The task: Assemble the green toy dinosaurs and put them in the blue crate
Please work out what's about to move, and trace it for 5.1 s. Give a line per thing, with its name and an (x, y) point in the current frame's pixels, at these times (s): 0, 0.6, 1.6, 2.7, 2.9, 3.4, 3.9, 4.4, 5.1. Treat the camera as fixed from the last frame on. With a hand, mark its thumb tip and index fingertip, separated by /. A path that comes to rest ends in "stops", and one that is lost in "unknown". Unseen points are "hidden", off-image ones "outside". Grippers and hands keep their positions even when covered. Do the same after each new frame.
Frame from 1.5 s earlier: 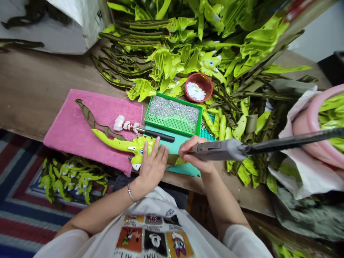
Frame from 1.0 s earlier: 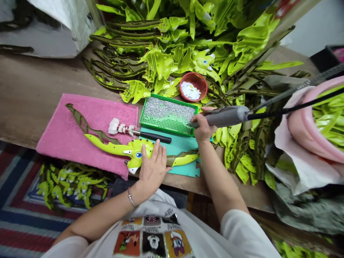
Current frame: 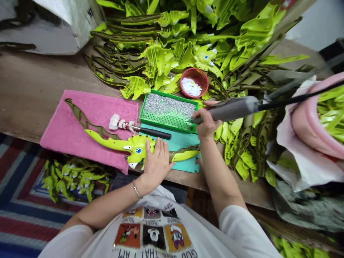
grey electric screwdriver: (230, 110) (227, 172) (228, 114) (227, 111) (272, 134) (253, 169) (234, 150) (224, 107) (209, 105)
assembled green dinosaur bow toy: (139, 150) (140, 149) (139, 149) (140, 150) (140, 149) (140, 149) (140, 149) (140, 148) (109, 193)
left hand: (173, 159)/(166, 142) (173, 158)/(166, 141) (173, 160)/(168, 141) (174, 158)/(185, 152) (173, 157)/(186, 152) (177, 159)/(185, 152) (175, 159)/(187, 152) (133, 166)/(138, 130) (100, 197)/(91, 179)
right hand: (201, 107)/(204, 108) (185, 162)/(191, 159) (202, 108)/(205, 111) (203, 108)/(207, 109) (223, 125)/(226, 121) (212, 155)/(216, 152) (201, 152)/(203, 146) (195, 120)/(203, 113) (181, 118)/(188, 117)

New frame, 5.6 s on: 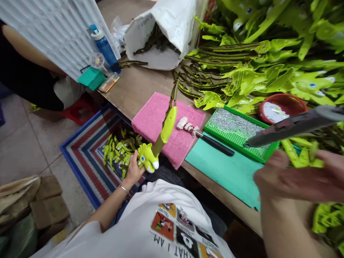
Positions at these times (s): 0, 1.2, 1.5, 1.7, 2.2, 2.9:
assembled green dinosaur bow toy: (147, 157) (151, 153) (153, 155) (151, 156) (148, 155) (141, 144)
cloth-wrapped hammer: (200, 135) (170, 134) (172, 143) (189, 135) (190, 125) (197, 126)
left hand: (144, 164)/(135, 152) (144, 163)/(148, 149) (145, 165)/(149, 150) (142, 166)/(147, 151) (142, 164)/(145, 149) (146, 157)/(147, 154)
right hand: (258, 146)/(288, 130) (176, 146)/(164, 131) (178, 146)/(168, 135) (190, 143)/(184, 126) (191, 128)/(189, 114) (195, 134)/(184, 127)

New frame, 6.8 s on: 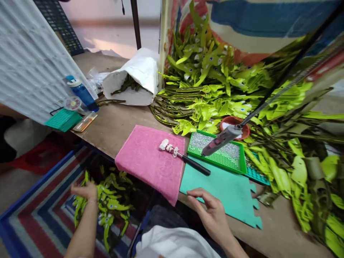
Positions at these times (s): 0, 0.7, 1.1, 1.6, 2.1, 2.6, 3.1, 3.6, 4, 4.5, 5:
green dinosaur half shell with olive limb: (176, 125) (175, 120) (182, 146) (211, 186) (209, 182) (216, 184) (209, 181) (212, 186) (221, 186) stops
right hand: (190, 196)/(187, 198) (259, 203)/(253, 200) (273, 180)/(266, 173) (262, 182)/(265, 178) (243, 201)/(243, 198) (273, 179)/(275, 179) (241, 202)/(243, 198) (236, 202)/(237, 199) (233, 221)/(238, 204) (230, 202)/(229, 196) (237, 201)/(237, 198)

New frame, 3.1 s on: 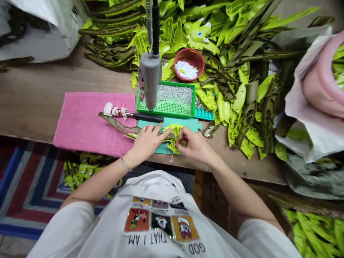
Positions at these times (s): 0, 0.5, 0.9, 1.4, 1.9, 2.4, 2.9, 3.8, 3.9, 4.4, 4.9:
green dinosaur half shell with olive limb: (156, 136) (158, 139) (162, 137) stops
left hand: (160, 138)/(170, 129) (161, 147)/(169, 141) (165, 144)/(172, 139) (168, 142)/(176, 134) (168, 142)/(176, 132) (169, 146)/(176, 136) (164, 149)/(176, 146) (167, 154)/(174, 152) stops
right hand: (179, 145)/(180, 142) (177, 146)/(178, 143) (170, 162)/(171, 150) (173, 148)/(171, 143) (178, 145)/(176, 143) (177, 144)/(176, 142) (183, 150)/(179, 151) (183, 157)/(183, 155) (185, 156)/(183, 155) (183, 150)/(182, 151) (182, 150)/(183, 153)

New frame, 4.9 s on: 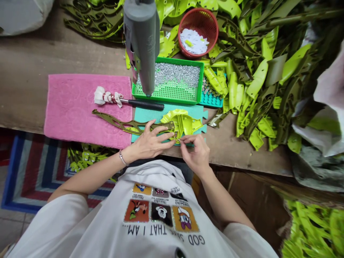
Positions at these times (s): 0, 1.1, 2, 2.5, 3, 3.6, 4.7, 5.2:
left hand: (165, 146)/(174, 143) (166, 147)/(174, 143) (167, 147)/(176, 142) (167, 147)/(177, 141) (169, 147)/(177, 141) (169, 148)/(178, 140) (168, 145)/(179, 138) (165, 142)/(177, 136)
right hand: (184, 142)/(185, 145) (181, 141)/(185, 142) (181, 140)/(184, 141) (182, 139)/(184, 141) (182, 139)/(184, 142) (183, 139)/(184, 142) outside outside

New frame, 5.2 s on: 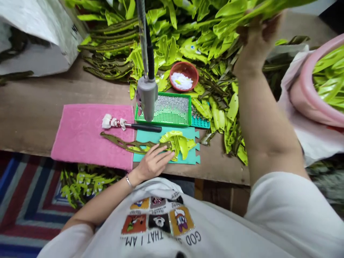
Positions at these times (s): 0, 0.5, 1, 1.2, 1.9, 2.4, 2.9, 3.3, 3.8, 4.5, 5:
green dinosaur half shell with olive limb: (160, 146) (162, 149) (155, 150) (154, 149) (154, 150) (156, 148) (157, 148) (159, 145) (160, 143) (155, 149) (155, 152)
green dinosaur face cover: (250, 14) (207, 92) (177, 146) (175, 145) (175, 146) (175, 147) (178, 146) (176, 144) (174, 143) (174, 151) (173, 153)
left hand: (165, 162)/(175, 155) (168, 156)/(173, 137) (150, 157)/(151, 142) (148, 154)/(150, 142) (154, 154)/(155, 144) (161, 152)/(163, 143) (152, 149)/(160, 142) (160, 150)/(161, 139) (129, 142)/(133, 134) (128, 153)/(133, 144) (168, 164)/(167, 140)

